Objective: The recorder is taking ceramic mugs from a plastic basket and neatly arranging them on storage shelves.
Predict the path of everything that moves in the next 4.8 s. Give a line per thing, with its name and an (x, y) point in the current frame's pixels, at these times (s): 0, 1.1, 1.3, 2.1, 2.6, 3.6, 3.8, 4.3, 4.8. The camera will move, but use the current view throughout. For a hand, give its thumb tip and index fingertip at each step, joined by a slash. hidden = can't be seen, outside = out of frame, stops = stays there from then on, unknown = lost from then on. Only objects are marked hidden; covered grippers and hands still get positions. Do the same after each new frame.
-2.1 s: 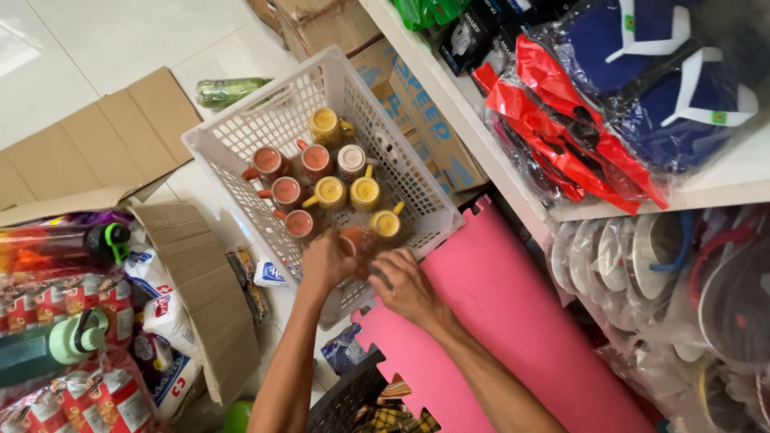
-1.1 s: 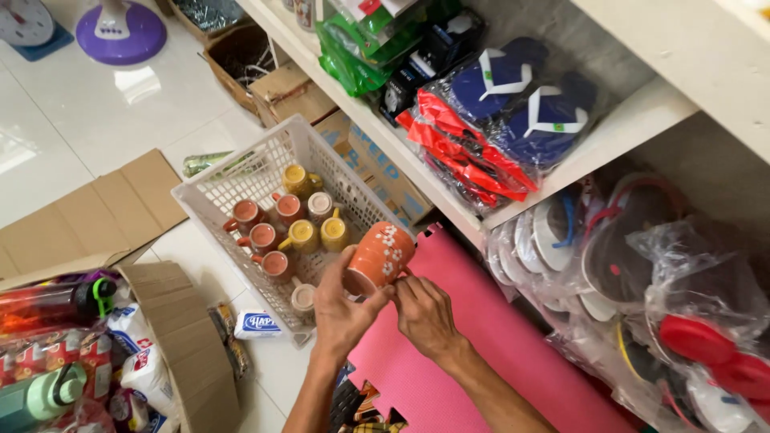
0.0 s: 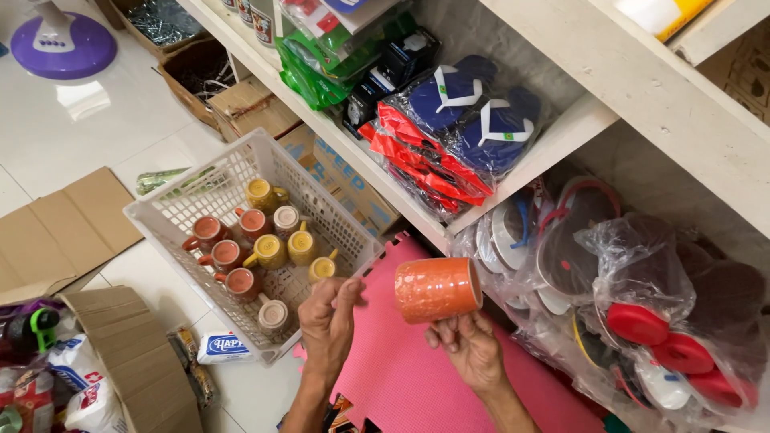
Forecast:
orange floral ceramic mug: (438, 290) (455, 290) (458, 289) (469, 286) (473, 284) (486, 275) (493, 271) (664, 241) outside
left hand: (355, 286)/(360, 280) (420, 275)/(419, 260) (412, 279)/(413, 284) (432, 332)/(431, 321) (444, 322)/(444, 314) (467, 314)/(474, 303) (470, 314)/(475, 304) (602, 289)/(605, 278) outside
right hand: (468, 315)/(458, 327) (487, 310)/(476, 329) (491, 308)/(483, 326) (501, 307)/(493, 324) (505, 313)/(490, 330) (521, 330)/(505, 309) (528, 333)/(509, 318) (707, 348)/(666, 317) outside

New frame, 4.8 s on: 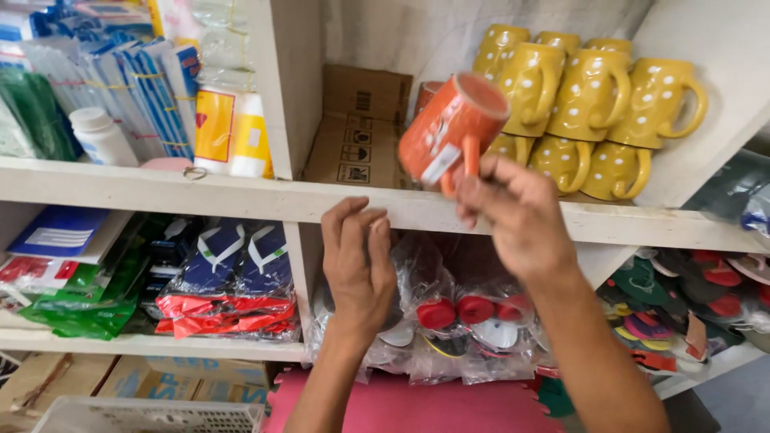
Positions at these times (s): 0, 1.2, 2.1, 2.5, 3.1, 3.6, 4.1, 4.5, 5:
orange floral ceramic mug: (452, 130) (437, 148) (433, 141) (426, 150) (428, 152) (427, 152) (427, 152) (428, 150) (420, 152)
left hand: (379, 222)/(382, 215) (421, 110)/(442, 130) (430, 113)/(442, 130) (410, 88)/(423, 115) (432, 80)/(452, 110) (434, 87)/(444, 123) (434, 89)/(447, 121) (435, 85)/(451, 110) (423, 89)/(438, 103)
right hand: (466, 183)/(456, 184) (438, 177)/(441, 173) (452, 182)/(457, 148) (437, 185)/(446, 152) (443, 179)/(453, 148) (442, 181)/(452, 150) stops

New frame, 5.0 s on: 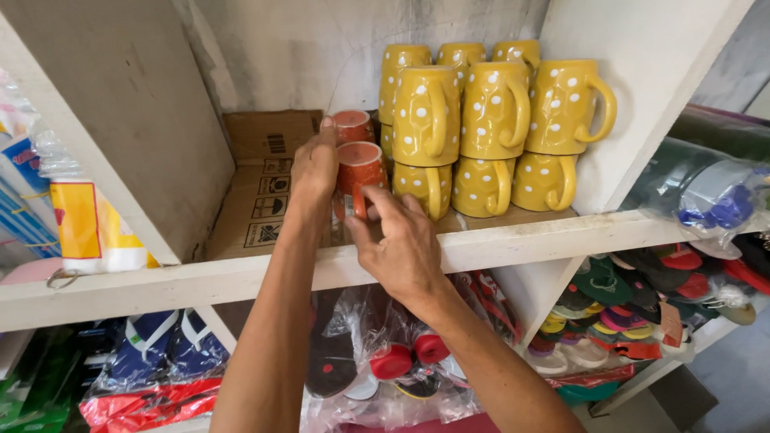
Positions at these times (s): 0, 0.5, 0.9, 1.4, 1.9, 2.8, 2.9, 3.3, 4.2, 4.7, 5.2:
left hand: (324, 121)/(350, 131) (296, 272)/(295, 243) outside/(265, 431) outside outside outside outside outside outside outside outside
right hand: (352, 222)/(366, 186) (361, 256)/(361, 252) (293, 406)/(285, 405) outside outside outside outside outside outside outside outside

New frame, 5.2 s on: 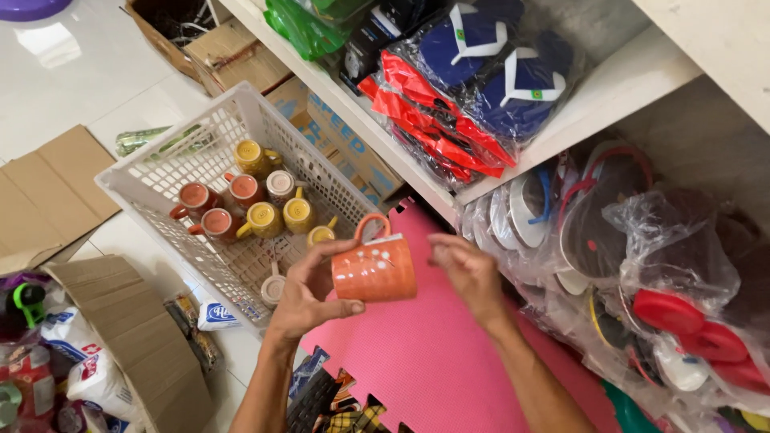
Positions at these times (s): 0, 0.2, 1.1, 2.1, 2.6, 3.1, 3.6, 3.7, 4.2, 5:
orange floral ceramic mug: (374, 269) (401, 288) (462, 263) (736, 316) outside hidden outside outside outside outside
left hand: (362, 311)/(353, 245) (380, 330)/(381, 260) (454, 326)/(398, 220) (601, 343)/(612, 227) outside outside outside outside outside outside
right hand: (435, 255)/(430, 241) (432, 234)/(415, 227) (485, 275)/(491, 278) (703, 392)/(678, 363) outside outside outside outside outside outside

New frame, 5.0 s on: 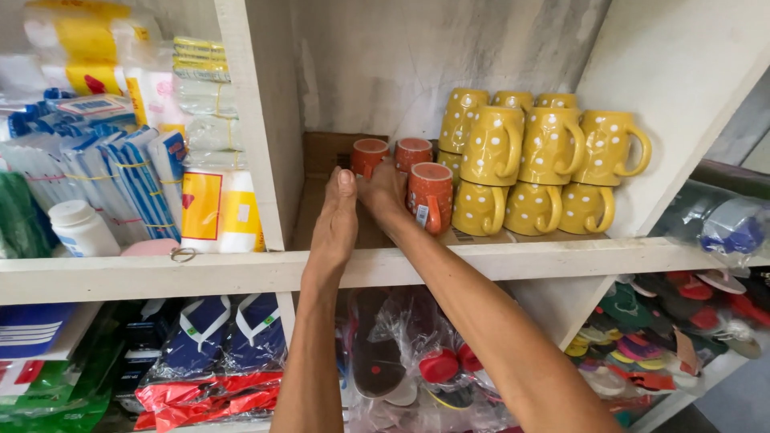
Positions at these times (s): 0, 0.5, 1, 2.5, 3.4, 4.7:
orange floral ceramic mug: (369, 158) (371, 154) (370, 153) (392, 175) hidden hidden
left hand: (345, 172)/(336, 169) (344, 175)/(338, 169) (342, 177)/(337, 170) (403, 396)/(383, 342) outside outside
right hand: (351, 175)/(373, 176) (349, 178)/(357, 176) (351, 177)/(358, 171) (394, 380)/(359, 357) outside outside

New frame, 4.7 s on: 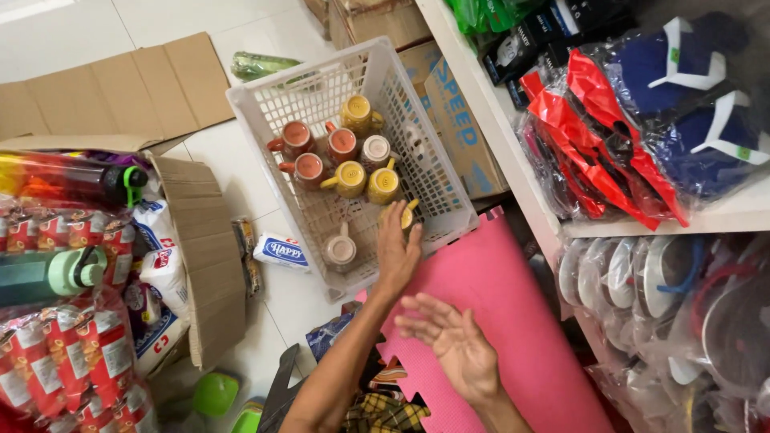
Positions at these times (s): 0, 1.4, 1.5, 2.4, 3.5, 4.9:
orange floral ceramic mug: (309, 170) (313, 159) (312, 160) (317, 175) (391, 184) (615, 298)
left hand: (417, 226)/(401, 201) (311, 165)/(295, 152) (313, 168)/(295, 153) (322, 191)/(305, 188) (401, 217)/(395, 215) (704, 430)/(755, 384)
right hand: (470, 306)/(421, 295) (364, 217)/(362, 208) (358, 212)/(355, 202) (361, 206)/(358, 198) (412, 227)/(417, 217) (663, 384)/(629, 361)

